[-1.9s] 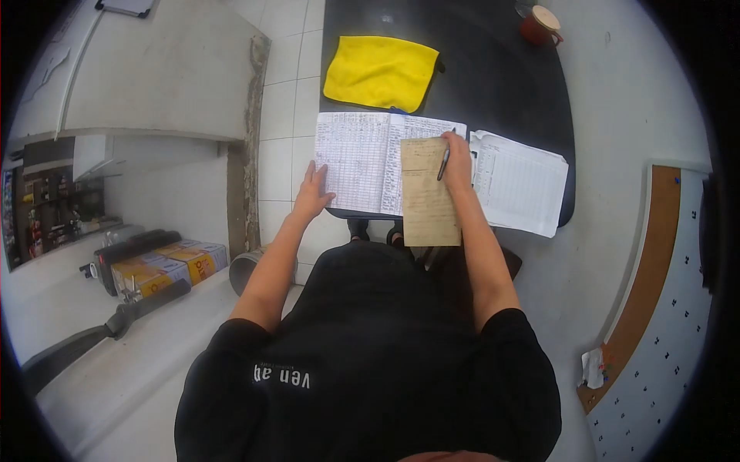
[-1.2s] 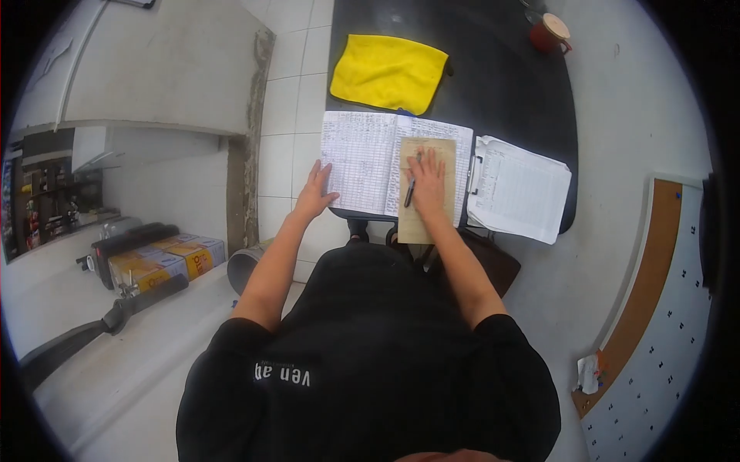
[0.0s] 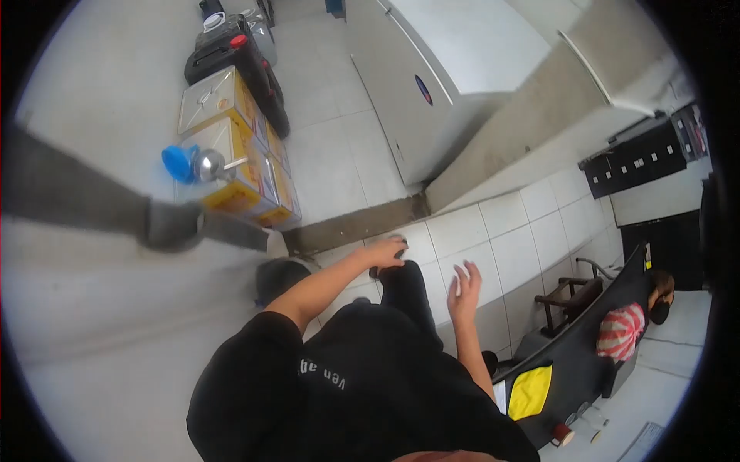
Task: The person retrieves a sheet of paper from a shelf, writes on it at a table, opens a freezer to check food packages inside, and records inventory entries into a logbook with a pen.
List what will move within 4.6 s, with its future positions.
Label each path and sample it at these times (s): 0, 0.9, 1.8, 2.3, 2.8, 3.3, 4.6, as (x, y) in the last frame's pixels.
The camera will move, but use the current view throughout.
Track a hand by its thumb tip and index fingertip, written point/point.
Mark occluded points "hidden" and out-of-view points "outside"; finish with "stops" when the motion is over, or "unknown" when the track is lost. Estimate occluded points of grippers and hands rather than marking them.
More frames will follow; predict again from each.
left hand: (402, 265)/(405, 248) (298, 4)/(296, 1) outside outside outside outside outside
right hand: (456, 281)/(457, 267) outside outside unknown

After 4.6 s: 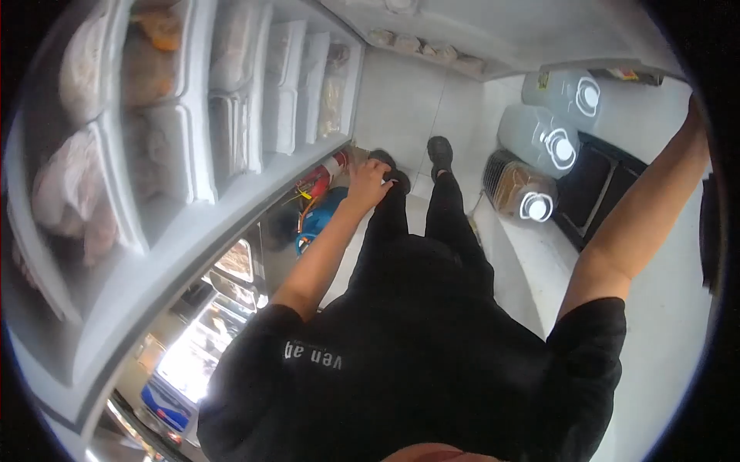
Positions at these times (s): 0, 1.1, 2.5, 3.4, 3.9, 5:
upright freezer door: (520, 32) hidden (438, 51) stops
left hand: (388, 184)/(387, 169) (390, 226)/(387, 212) (349, 117)/(335, 113) (356, 123)/(349, 120) (352, 128)/(349, 121) (326, 113)/(325, 115)

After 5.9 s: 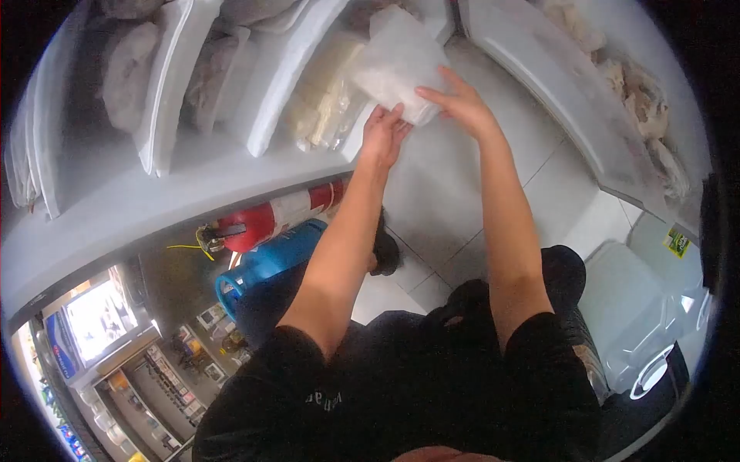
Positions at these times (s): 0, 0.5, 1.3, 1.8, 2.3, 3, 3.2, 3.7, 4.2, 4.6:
translucent white plastic container: (400, 67) (407, 32) (415, 49) hidden hidden hidden hidden hidden hidden hidden
large clear pack of pale food sticks: (335, 83) (335, 83) (354, 75) (344, 92) (333, 138) (343, 121) (344, 117) (348, 115) (351, 82) (348, 87)
left hand: (401, 105)/(399, 97) (409, 72)/(398, 72) (343, 91)/(331, 79) (323, 71)/(311, 68) (329, 79)/(323, 76) (334, 82)/(329, 77) (335, 81)/(329, 74) (332, 86)/(326, 78) (323, 77)/(311, 76) (332, 85)/(333, 69)
right hand: (417, 88)/(440, 72) (419, 55)/(431, 49) (400, 56)/(404, 51) (370, 72)/(369, 77) (394, 271)/(389, 258) (401, 297)/(398, 282) (421, 310)/(428, 296) (415, 325)/(426, 310) (392, 101)/(393, 96) (357, 70)/(365, 77)

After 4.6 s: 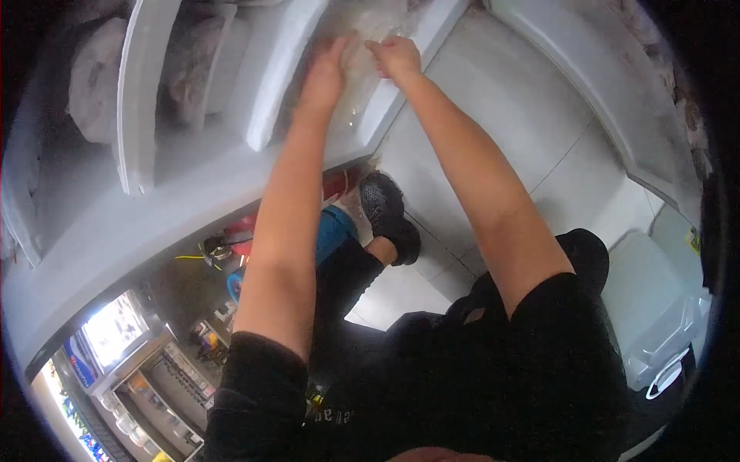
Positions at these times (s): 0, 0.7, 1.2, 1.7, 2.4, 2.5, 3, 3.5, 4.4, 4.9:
left hand: (341, 62)/(341, 44) (354, 61)/(336, 41) (350, 53)/(344, 45) (348, 48)/(335, 44) (355, 68)/(333, 41) (354, 61)/(334, 36) (358, 59)/(369, 34) (357, 64)/(369, 44) (357, 65)/(363, 53) (355, 66)/(367, 55)
right hand: (368, 44)/(378, 52) (347, 36)/(353, 40) (358, 49)/(371, 61) (367, 50)/(377, 54) (351, 42)/(353, 41) (361, 38)/(361, 39) (386, 32)/(395, 35) (371, 24)/(373, 23) (377, 54)/(385, 57) (372, 45)/(379, 52)

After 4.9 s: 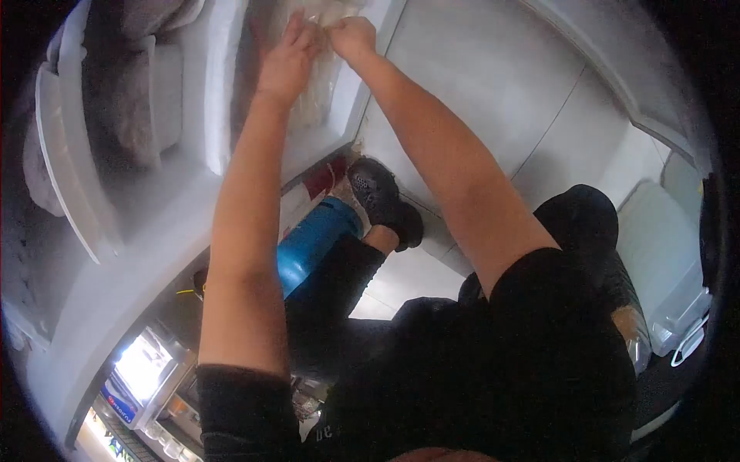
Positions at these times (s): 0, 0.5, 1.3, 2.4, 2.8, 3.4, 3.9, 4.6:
large clear pack of pale food sticks: (318, 60) (323, 47) (318, 55) (317, 52) (325, 42) (327, 36) (327, 48) (321, 67)
left hand: (306, 54)/(317, 40) (306, 62)/(321, 48) (303, 61)/(321, 43) (325, 53)/(333, 24) (318, 63)/(324, 47) (313, 64)/(325, 50) (311, 55)/(323, 41) (302, 53)/(319, 23)
right hand: (321, 28)/(331, 33) (333, 25)/(340, 27) (316, 10)/(315, 14) (326, 3)/outside (351, 19)/(349, 11) (365, 41)/(351, 27) (361, 41)/(337, 25) (322, 49)/(325, 43)

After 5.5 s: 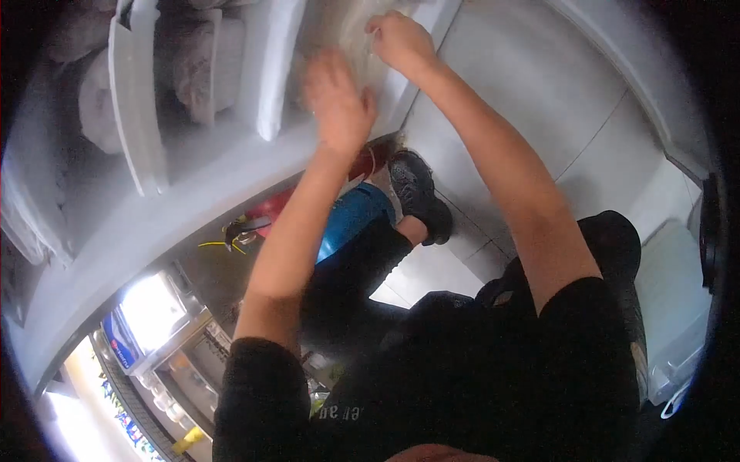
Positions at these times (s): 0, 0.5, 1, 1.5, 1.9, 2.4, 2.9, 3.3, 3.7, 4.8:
small clear bag of pale food sticks: hidden (318, 90) (370, 64) (425, 71) (450, 72) (455, 94) (462, 100) (466, 97) (471, 95) (397, 66)
left hand: (365, 86)/(334, 56) (336, 67)/(321, 87) (393, 99)/(337, 78) (414, 96)/(419, 87) (421, 83)/(436, 82) (396, 88)/(418, 77) (401, 103)/(418, 83) (398, 105)/(417, 82) (398, 98)/(421, 78) (403, 76)/(383, 61)
right hand: (378, 37)/(369, 31) (427, 95)/(424, 91) (382, 78)/(401, 70) (464, 82)/(452, 70) (481, 94)/(483, 74) (492, 117)/(481, 109) (503, 134)/(480, 114) (504, 145)/(488, 108) (516, 130)/(496, 109) (443, 118)/(440, 69)

